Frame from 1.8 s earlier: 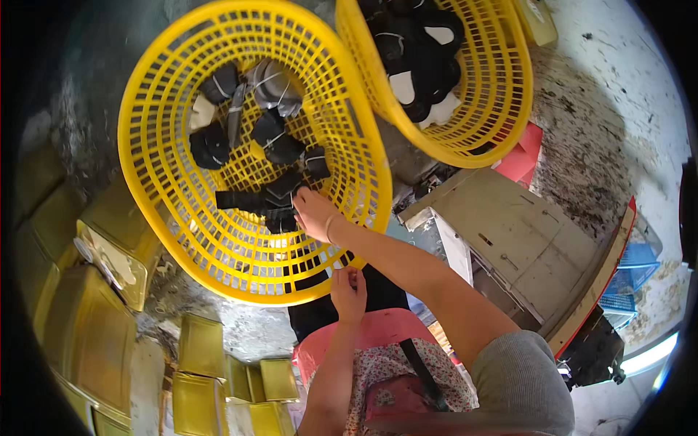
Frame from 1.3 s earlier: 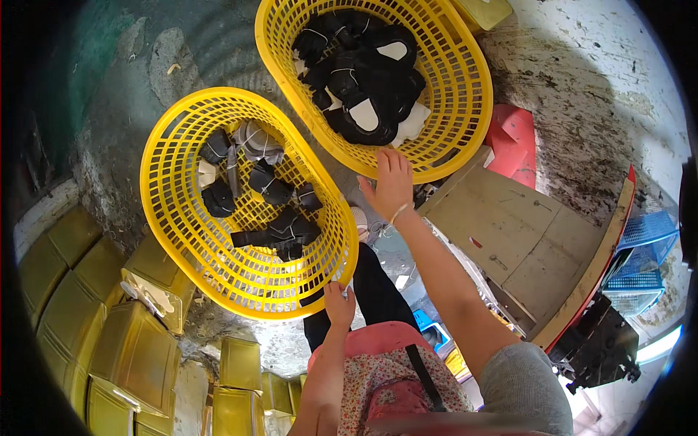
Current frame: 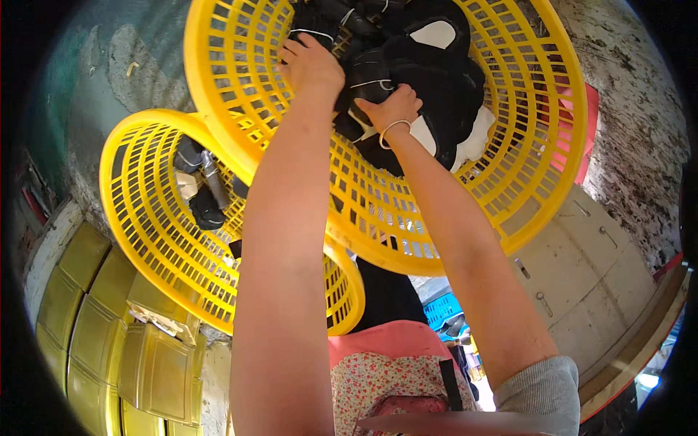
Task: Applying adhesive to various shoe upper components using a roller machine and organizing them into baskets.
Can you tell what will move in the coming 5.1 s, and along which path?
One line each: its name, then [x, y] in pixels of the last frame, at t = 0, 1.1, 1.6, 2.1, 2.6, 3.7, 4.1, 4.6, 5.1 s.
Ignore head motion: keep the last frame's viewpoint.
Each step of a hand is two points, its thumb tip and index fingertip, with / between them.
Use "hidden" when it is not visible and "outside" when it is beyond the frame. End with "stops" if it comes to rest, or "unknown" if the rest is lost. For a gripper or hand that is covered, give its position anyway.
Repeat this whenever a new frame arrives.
banded bundle of long black pieces: [313, 31] [276, 335] [278, 348] outside outside [542, 410] [538, 407] [553, 426] [553, 426]
thick banded bundle of black pieces: [373, 82] [367, 65] [337, 76] outside [506, 424] [551, 360] [561, 380] stops
small stack of black pieces: hidden hidden hidden [548, 363] [548, 363] [548, 363] [548, 363] [535, 365] [548, 419]
white rubber band: hidden hidden hidden hidden [558, 381] [558, 381] [558, 381] [555, 400] [551, 419]
left hand: [330, 63]/[296, 35] [335, 336]/[300, 297] [325, 351]/[301, 325] [293, 416]/[302, 396] outside [537, 404]/[525, 391] [519, 423]/[502, 412] [516, 423]/[521, 422] [548, 421]/[551, 411]
right hand: [359, 102]/[398, 91] [350, 80]/[396, 63] [329, 98]/[366, 68] outside/[416, 418] [498, 419]/[504, 407] [552, 361]/[544, 356] [544, 385]/[548, 385] [539, 363]/[543, 356] [544, 421]/[543, 417]

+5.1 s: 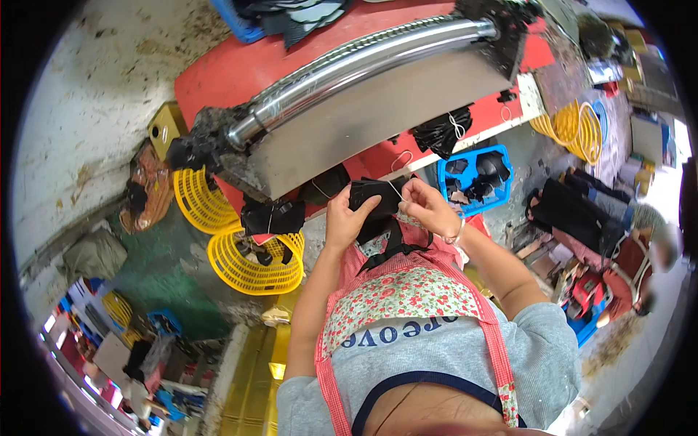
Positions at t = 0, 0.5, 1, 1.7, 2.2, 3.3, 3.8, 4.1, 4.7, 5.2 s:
thick banded bundle of black pieces: [442, 130] [442, 130] [442, 130] [442, 130] [442, 130] [442, 130] [442, 130] [451, 127] [513, 187] [498, 187]
small stack of black pieces: [376, 197] [432, 206] [462, 197] [464, 206] [430, 193] [374, 163] stops
thin bunch of black pieces: hidden hidden hidden hidden [457, 223] [451, 241] [440, 150] [443, 163] [504, 231] [485, 220]
white rubber band: [396, 191] [507, 113] stops
left hand: [379, 200]/[370, 188] [423, 214]/[407, 194] [464, 215]/[441, 188] [434, 205]/[449, 194] [402, 204]/[419, 192] [364, 173]/[360, 171] [384, 170]/[359, 158] [434, 141]/[422, 122] [509, 217]/[491, 166] [488, 214]/[460, 175]
right hand: [400, 201]/[408, 195] [485, 131]/[490, 123] [490, 209]/[498, 179] [498, 208]/[505, 205] [481, 215]/[492, 215] [469, 228]/[460, 219] [442, 128]/[451, 138] [447, 141]/[444, 133] [492, 210]/[487, 174] [485, 188]/[476, 168]

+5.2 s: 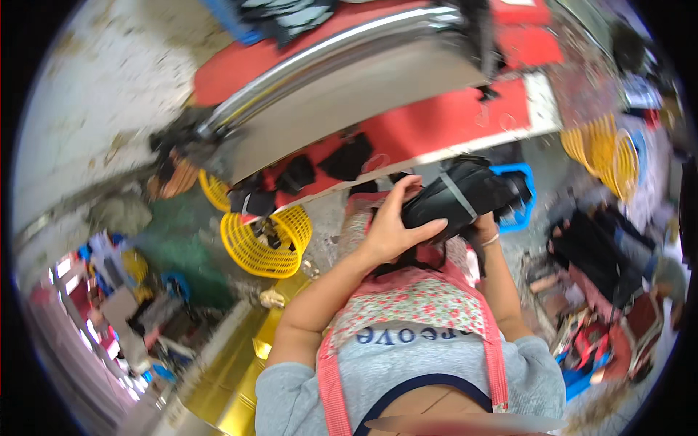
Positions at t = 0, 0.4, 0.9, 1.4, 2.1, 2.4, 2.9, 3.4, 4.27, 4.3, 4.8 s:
banded bundle of long black pieces: [252, 203] [253, 201] [259, 205] [267, 231] [349, 237] [348, 234] [344, 236] [311, 233] [264, 201] stops
thick banded bundle of black pieces: [456, 198] [459, 111] [455, 120] stops
thin bunch of black pieces: [453, 237] [440, 226] [424, 214] [347, 222] hidden hidden hidden hidden hidden hidden hidden
fanned stack of long black pieces: hidden hidden hidden hidden hidden hidden hidden [338, 256] [344, 194] [344, 193] [329, 191]
left hand: [436, 227]/[414, 180] [278, 207]/[272, 212] [269, 200]/[268, 197] [314, 235]/[272, 227] [378, 249]/[327, 230] [360, 243]/[349, 227] [360, 241]/[345, 228] [318, 233]/[294, 224] [280, 219]/[263, 202] [281, 222]/[263, 204] [302, 208]/[308, 185]
right hand: [461, 201]/[456, 178] [475, 113]/[475, 129] [424, 194]/[430, 199] [358, 217]/[353, 203] [361, 223]/[381, 208] [378, 226]/[397, 216] [384, 243]/[397, 215] [360, 268]/[357, 240] [365, 216]/[355, 193] [367, 216]/[354, 195] [359, 212]/[342, 191]

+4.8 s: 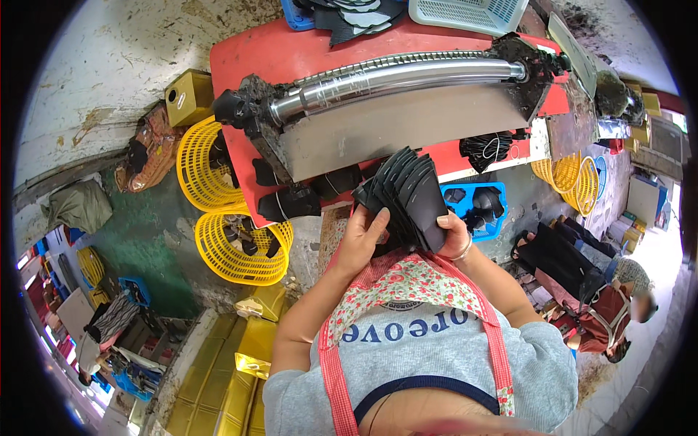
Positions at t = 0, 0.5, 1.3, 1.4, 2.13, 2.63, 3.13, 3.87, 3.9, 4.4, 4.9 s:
thin bunch of black pieces: hidden [382, 202] [339, 195] [340, 195] [375, 178] hidden hidden hidden hidden hidden hidden
fanned stack of long black pieces: [409, 198] [423, 197] [421, 191] [400, 187] [491, 195] [493, 193] [473, 186] [480, 204] [486, 208] [464, 244] [434, 180]
banded bundle of rectangular black pieces: [372, 220] [372, 220] [372, 220] [372, 220] [372, 220] [372, 220] [391, 216] [354, 218] [362, 215] [435, 161] [456, 152]
left hand: [387, 213]/[384, 190] [398, 231]/[396, 204] [332, 203]/[329, 190] [330, 204]/[327, 192] [368, 182]/[369, 164] [381, 175]/[381, 159] [392, 223]/[401, 196] [339, 247]/[331, 203] [346, 247]/[337, 206] [424, 169]/[409, 161] [420, 179]/[401, 159]
right hand: [440, 219]/[412, 199] [450, 215]/[419, 202] [436, 206]/[428, 182] [421, 198]/[409, 173] [505, 216]/[486, 197] [516, 219]/[495, 200] [498, 213]/[477, 200] [502, 235]/[486, 201] [502, 243]/[489, 207] [489, 269]/[475, 225] [454, 190]/[433, 164]

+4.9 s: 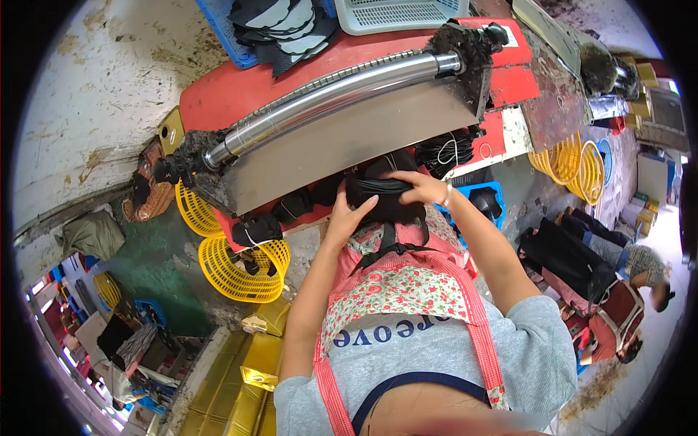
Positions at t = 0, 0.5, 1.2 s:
fanned stack of long black pieces: [384, 196] [373, 189] [385, 216]
left hand: [367, 196]/[351, 178] [377, 197]/[348, 180] [382, 217]/[365, 185]
right hand: [405, 204]/[382, 179] [396, 198]/[389, 171] [399, 218]/[390, 200]

